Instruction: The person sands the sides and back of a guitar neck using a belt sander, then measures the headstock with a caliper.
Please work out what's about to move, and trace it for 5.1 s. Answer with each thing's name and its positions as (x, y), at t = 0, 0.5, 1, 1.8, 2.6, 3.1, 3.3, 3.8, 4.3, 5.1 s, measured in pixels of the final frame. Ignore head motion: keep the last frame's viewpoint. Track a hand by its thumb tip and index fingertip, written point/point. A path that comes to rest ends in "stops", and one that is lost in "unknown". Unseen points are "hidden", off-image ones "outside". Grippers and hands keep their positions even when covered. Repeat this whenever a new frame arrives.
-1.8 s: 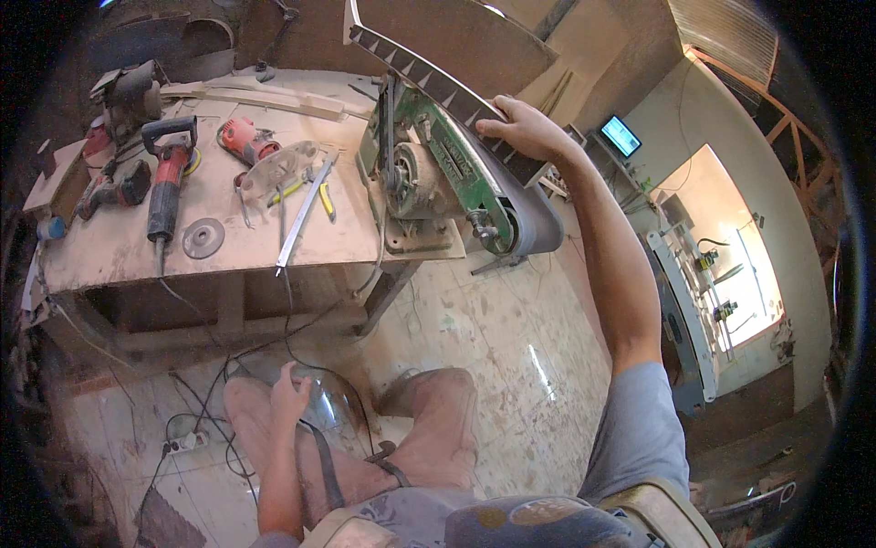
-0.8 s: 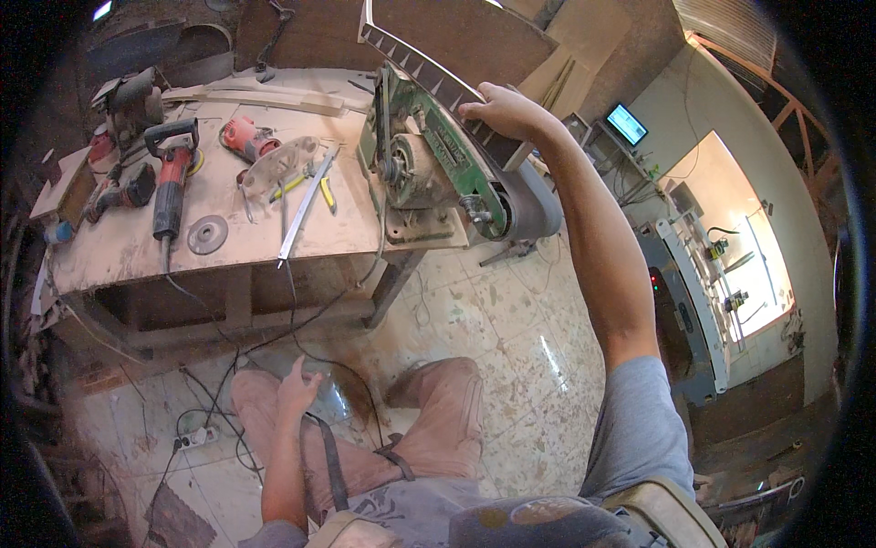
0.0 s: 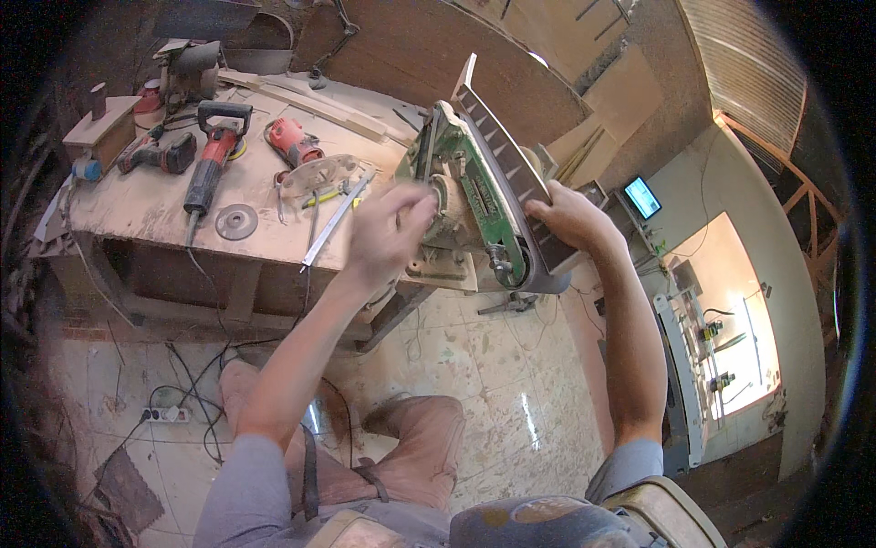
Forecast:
guitar neck with triangle inlays: (515, 167) (545, 203) (550, 213) (506, 146) (543, 202) (555, 217) (558, 223) (587, 207) (384, 294) (379, 335)
left hand: (427, 212)/(427, 203) (563, 197)/(545, 176) (568, 201)/(550, 174) (526, 126)/(522, 120) (558, 179)/(536, 164) unknown
right hand: (532, 204)/(550, 201) (566, 257)/(579, 243) (571, 264)/(587, 256) (513, 164)/(521, 157) (564, 247)/(576, 244) (572, 270)/(589, 267) (576, 277)/(592, 274) (611, 342)/(582, 333) (462, 435)/(420, 446) (438, 456)/(410, 451)

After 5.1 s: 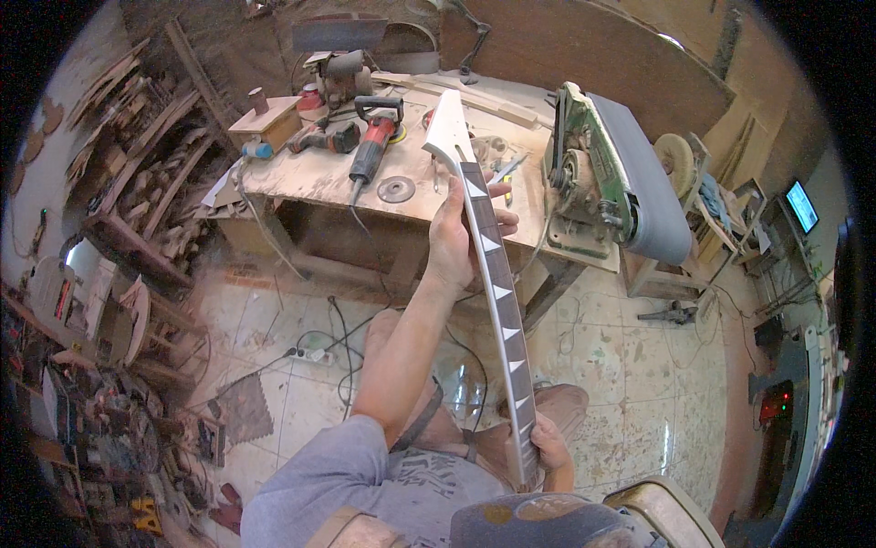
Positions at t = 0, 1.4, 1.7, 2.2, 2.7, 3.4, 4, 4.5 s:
guitar neck with triangle inlays: (498, 285) (345, 266) (354, 282) (393, 364) (409, 398) (413, 402) stops
steel caliper: (508, 169) (492, 172) (488, 150) (500, 314) (504, 339) (499, 339) (502, 351) (501, 352)
left hand: (448, 177)/(487, 176) (321, 278)/(363, 293) (327, 301)/(366, 320) (363, 371)/(390, 396) (383, 398)/(406, 429) (387, 402)/(407, 433) stops
right hand: (533, 428)/(512, 419) (505, 184)/(519, 169) (507, 198)/(527, 181) (525, 322)/(528, 314) (515, 338)/(528, 311) (510, 351)/(515, 320) (508, 357)/(512, 332) (504, 358)/(513, 334)

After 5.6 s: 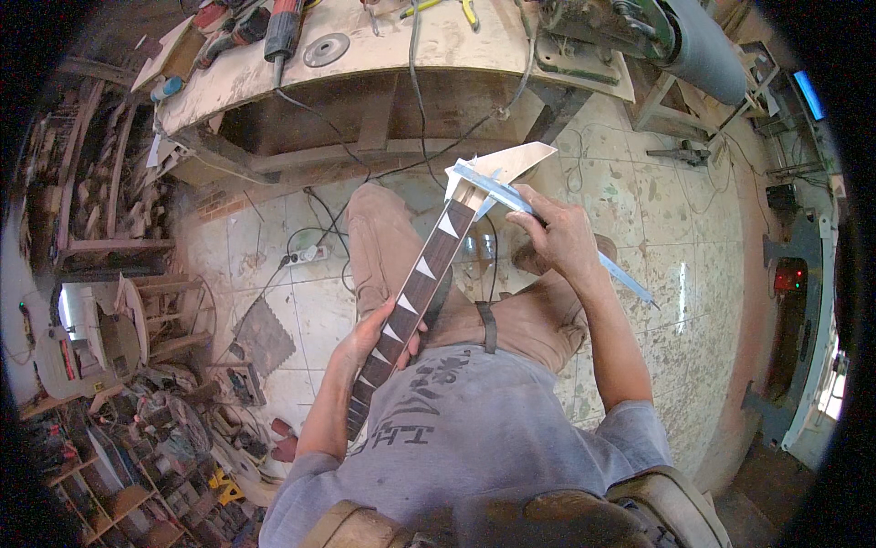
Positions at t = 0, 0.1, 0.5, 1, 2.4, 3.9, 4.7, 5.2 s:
steel caliper: (545, 219) (545, 219) (544, 221) (545, 220) (545, 217) (584, 177) (556, 180) (553, 180)
left hand: (390, 297)/(421, 328) (390, 297)/(421, 329) (389, 296)/(423, 330) (390, 296)/(422, 328) (391, 296)/(423, 328) (395, 303)/(439, 323) stops
right hand: (514, 217)/(520, 187) (514, 217)/(520, 188) (516, 216)/(518, 188) (514, 214)/(520, 187) (513, 214)/(519, 186) (565, 173)/(565, 136) (518, 182)/(507, 147) (516, 180)/(506, 146)

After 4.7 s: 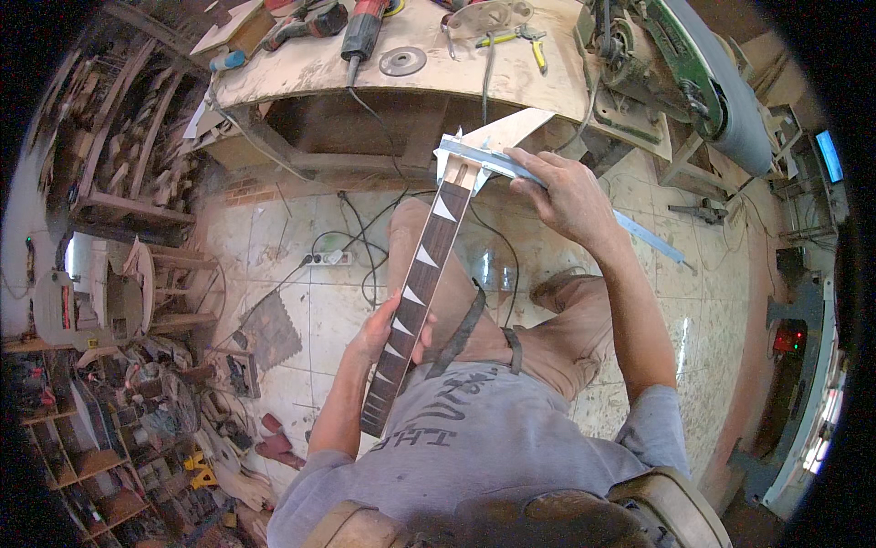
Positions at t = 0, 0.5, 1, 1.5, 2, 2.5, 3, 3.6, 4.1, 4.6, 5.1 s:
guitar neck with triangle inlays: (424, 271) (426, 271) (431, 257) (431, 259) (429, 264) (430, 262) (428, 263) (428, 263) (428, 263) (417, 263) (408, 253)
steel caliper: (554, 185) (553, 187) (552, 188) (551, 189) (548, 192) (551, 194) (552, 195) (551, 195) (550, 195) (575, 128) (589, 141)
left hand: (395, 290)/(431, 319) (394, 290)/(429, 319) (394, 292)/(427, 319) (393, 291)/(427, 318) (394, 289)/(428, 318) (394, 287)/(427, 317) (394, 285)/(426, 316) (392, 285)/(425, 317) (394, 287)/(427, 318) (387, 288)/(414, 307) (394, 299)/(411, 297)
right hand: (519, 183)/(513, 153) (519, 184)/(513, 154) (518, 186)/(513, 156) (515, 187)/(515, 157) (512, 191)/(511, 160) (511, 193)/(513, 160) (512, 194)/(514, 159) (510, 194)/(514, 160) (509, 194)/(512, 163) (556, 99)/(561, 88) (461, 143)/(483, 93)

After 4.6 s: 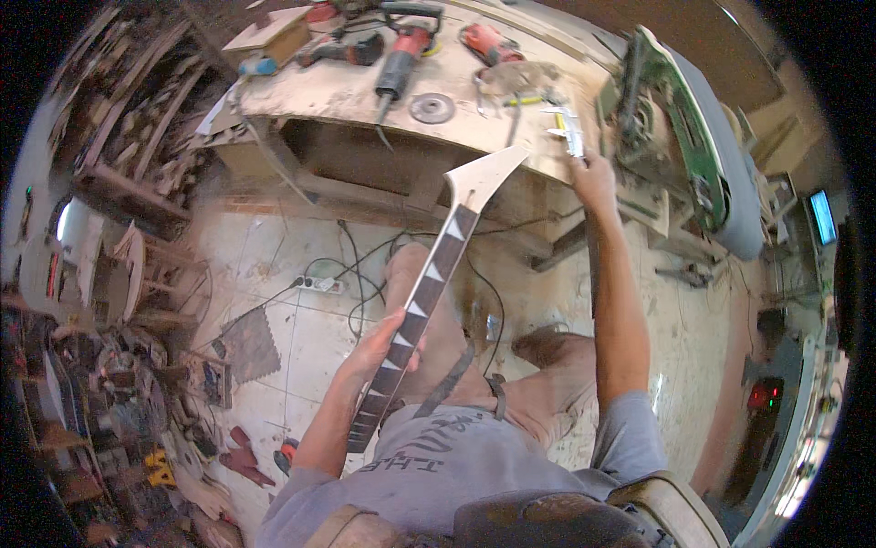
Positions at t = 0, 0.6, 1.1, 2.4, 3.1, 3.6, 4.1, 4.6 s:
guitar neck with triangle inlays: (428, 289) (426, 276) (467, 285) (686, 396) (788, 351) (777, 318) (785, 300) (787, 286)
steel caliper: (584, 185) (601, 200) stops
left hand: (398, 308)/(419, 330) (407, 317)/(420, 319) (441, 343)/(444, 331) (656, 377)/(610, 393) (792, 125)/(785, 121) (764, 129)/(752, 127) (758, 118)/(749, 115) (752, 116)/(744, 110)
right hand: (572, 156)/(577, 148) (494, 182)/(516, 141) (517, 189)/(512, 189) (759, 436)/(791, 379) unknown

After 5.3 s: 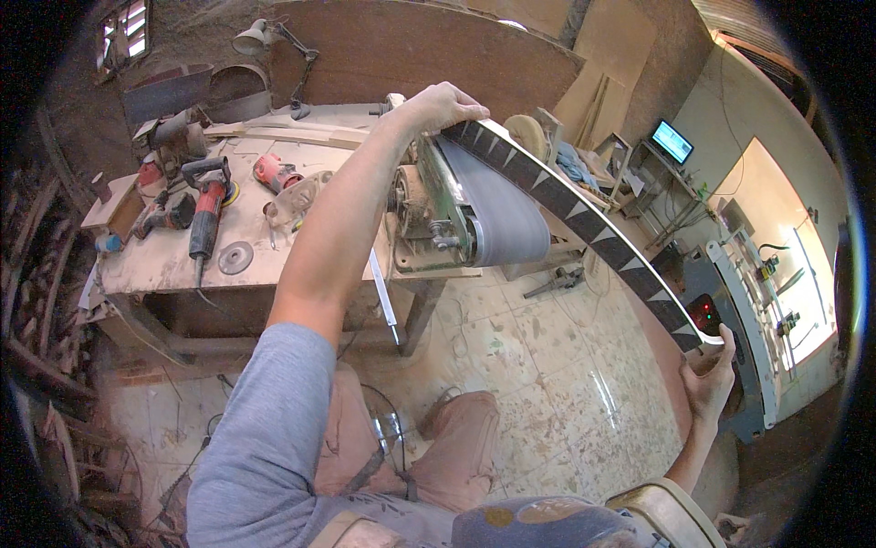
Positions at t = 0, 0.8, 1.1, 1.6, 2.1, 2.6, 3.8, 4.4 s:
guitar neck with triangle inlays: (586, 222) (594, 224) (595, 228) (602, 240) (604, 253) (601, 249) (583, 220) (583, 225)
left hand: (485, 116)/(480, 114) (484, 112)/(485, 113) (480, 111)/(481, 111) (460, 119)/(486, 110) (451, 103)/(463, 108) (449, 104)/(463, 107) (462, 114)/(475, 115) (461, 115)/(470, 115)

